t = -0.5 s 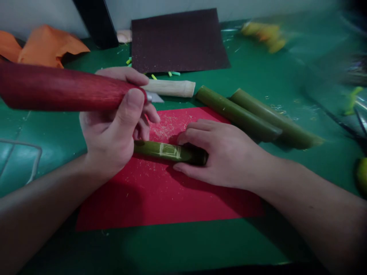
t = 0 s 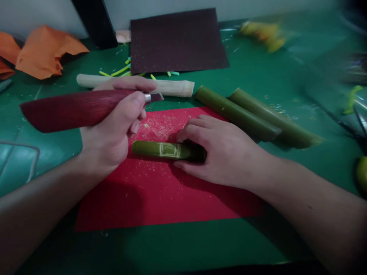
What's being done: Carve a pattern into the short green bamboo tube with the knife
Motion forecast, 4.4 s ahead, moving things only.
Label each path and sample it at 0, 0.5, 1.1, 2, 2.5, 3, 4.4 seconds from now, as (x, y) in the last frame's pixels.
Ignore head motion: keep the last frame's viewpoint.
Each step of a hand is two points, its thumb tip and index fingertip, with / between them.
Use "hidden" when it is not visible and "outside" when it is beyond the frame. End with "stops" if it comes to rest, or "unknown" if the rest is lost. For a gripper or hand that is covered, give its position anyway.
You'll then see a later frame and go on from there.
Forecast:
carving knife with red wooden handle: (92, 108) (113, 108) (94, 106) (117, 93) (135, 93) (117, 92) (122, 103)
left hand: (145, 89)/(153, 83) (171, 113)/(156, 93) (162, 112)/(153, 111) (168, 113)/(159, 138) (175, 121)/(154, 148) (173, 112)/(163, 131) (182, 127)/(166, 146)
right hand: (177, 159)/(177, 145) (177, 160)/(175, 144) (177, 157)/(177, 144) (168, 163)/(172, 150) (169, 161)/(171, 149) (170, 161)/(175, 150) (174, 159)/(179, 151)

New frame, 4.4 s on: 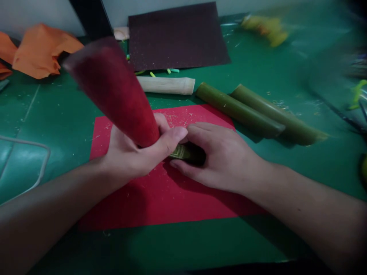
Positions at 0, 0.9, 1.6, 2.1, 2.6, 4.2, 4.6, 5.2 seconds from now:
carving knife with red wooden handle: (122, 101) (107, 95) (112, 96) (83, 109) (40, 115) hidden hidden (136, 86)
short green bamboo tube with carved pattern: (177, 152) (173, 150) (175, 151) (171, 148) (178, 132) (173, 144) (171, 148) (171, 148)
left hand: (184, 125)/(168, 145) (188, 111)/(169, 138) (192, 124)/(163, 148) (160, 89)/(156, 122) (82, 60)/(123, 103) unknown
right hand: (175, 158)/(181, 150) (177, 159)/(180, 149) (177, 159)/(181, 149) (175, 158)/(177, 146) (192, 140)/(179, 126) (178, 152)/(173, 139) (174, 154)/(173, 145) (172, 155)/(176, 146)

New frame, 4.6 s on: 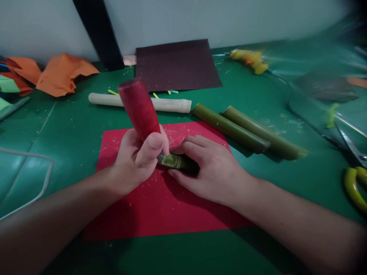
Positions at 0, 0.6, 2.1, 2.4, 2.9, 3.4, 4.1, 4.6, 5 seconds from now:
carving knife with red wooden handle: hidden (144, 114) (142, 119) (132, 117) (150, 123) (125, 117) (151, 125) (127, 119) (124, 108)
short green bamboo tube with carved pattern: (170, 160) (170, 161) (174, 160) (170, 160) (175, 162) (170, 159) (179, 162) (171, 159) (170, 162)
right hand: (174, 166)/(173, 158) (172, 167)/(175, 159) (173, 166)/(173, 160) (174, 168)/(173, 157) (174, 167)/(174, 157) (176, 168)/(178, 158) (176, 167)/(183, 161) (173, 168)/(176, 155) (177, 164)/(170, 155)

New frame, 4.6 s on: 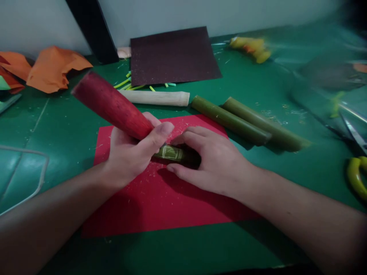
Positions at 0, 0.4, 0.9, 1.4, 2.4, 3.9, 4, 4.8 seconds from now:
carving knife with red wooden handle: (119, 112) (115, 99) (142, 110) (140, 125) (139, 115) (174, 105) (168, 104) (156, 105)
short green bamboo tube with carved pattern: (170, 154) (169, 157) (169, 165) (170, 168) (170, 164) (175, 161) (174, 160) (172, 160)
left hand: (173, 118)/(163, 140) (166, 110)/(157, 143) (181, 131)/(170, 150) (182, 147)/(178, 156) (179, 139)/(164, 157) (187, 130)/(169, 147) (182, 128)/(167, 145) (177, 131)/(158, 147)
right hand: (171, 163)/(174, 150) (175, 158)/(168, 150) (172, 170)/(168, 155) (169, 171)/(172, 162) (172, 166)/(176, 159) (168, 162)/(166, 151) stops

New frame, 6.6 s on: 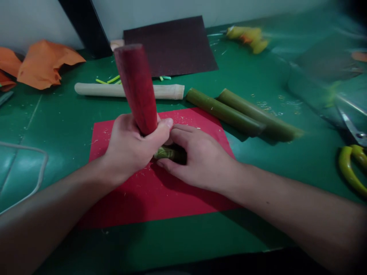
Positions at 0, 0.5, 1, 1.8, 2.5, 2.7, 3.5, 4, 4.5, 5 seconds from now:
carving knife with red wooden handle: (140, 95) (152, 105) (140, 95) (154, 100) (158, 104) (152, 99) (158, 108) (145, 103) (134, 97) (155, 112)
short green bamboo tube with carved pattern: (164, 153) (172, 153) (163, 153) (170, 153) (174, 154) (169, 153) (177, 154) (171, 153) (164, 152) (180, 152)
left hand: (168, 121)/(151, 140) (171, 130)/(156, 144) (168, 120)/(152, 140) (175, 125)/(156, 142) (176, 130)/(157, 146) (175, 127)/(156, 143) (177, 132)/(157, 149) (177, 126)/(155, 149) (172, 120)/(158, 140) (181, 136)/(158, 153)

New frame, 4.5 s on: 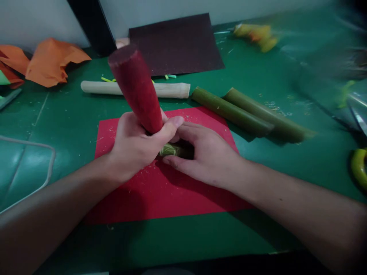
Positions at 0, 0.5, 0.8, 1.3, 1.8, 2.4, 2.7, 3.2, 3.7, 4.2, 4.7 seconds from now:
carving knife with red wooden handle: (141, 95) (161, 111) (139, 100) (157, 111) (146, 105) (154, 107) (159, 109) (140, 107) (145, 100) (159, 110) (143, 100)
short green bamboo tube with carved pattern: (169, 150) (184, 151) (171, 151) (185, 151) (177, 150) (183, 148) (186, 149) (178, 147) (173, 150) (183, 150) (175, 149)
left hand: (179, 118)/(164, 139) (187, 135)/(163, 152) (181, 122)/(164, 141) (186, 134)/(163, 152) (181, 123)/(163, 144) (187, 132)/(165, 150) (186, 137)/(164, 152) (179, 127)/(167, 143) (183, 125)/(165, 144) (185, 136)/(167, 149) (180, 123)/(164, 142)
right hand: (167, 156)/(164, 145) (167, 154)/(170, 149) (166, 155)/(167, 146) (168, 153)/(170, 150) (167, 153)/(166, 147) (167, 153)/(170, 148) (168, 152)/(169, 149) (167, 152)/(167, 144) (171, 154)/(168, 145) (172, 153)/(170, 147) (170, 154)/(168, 145)

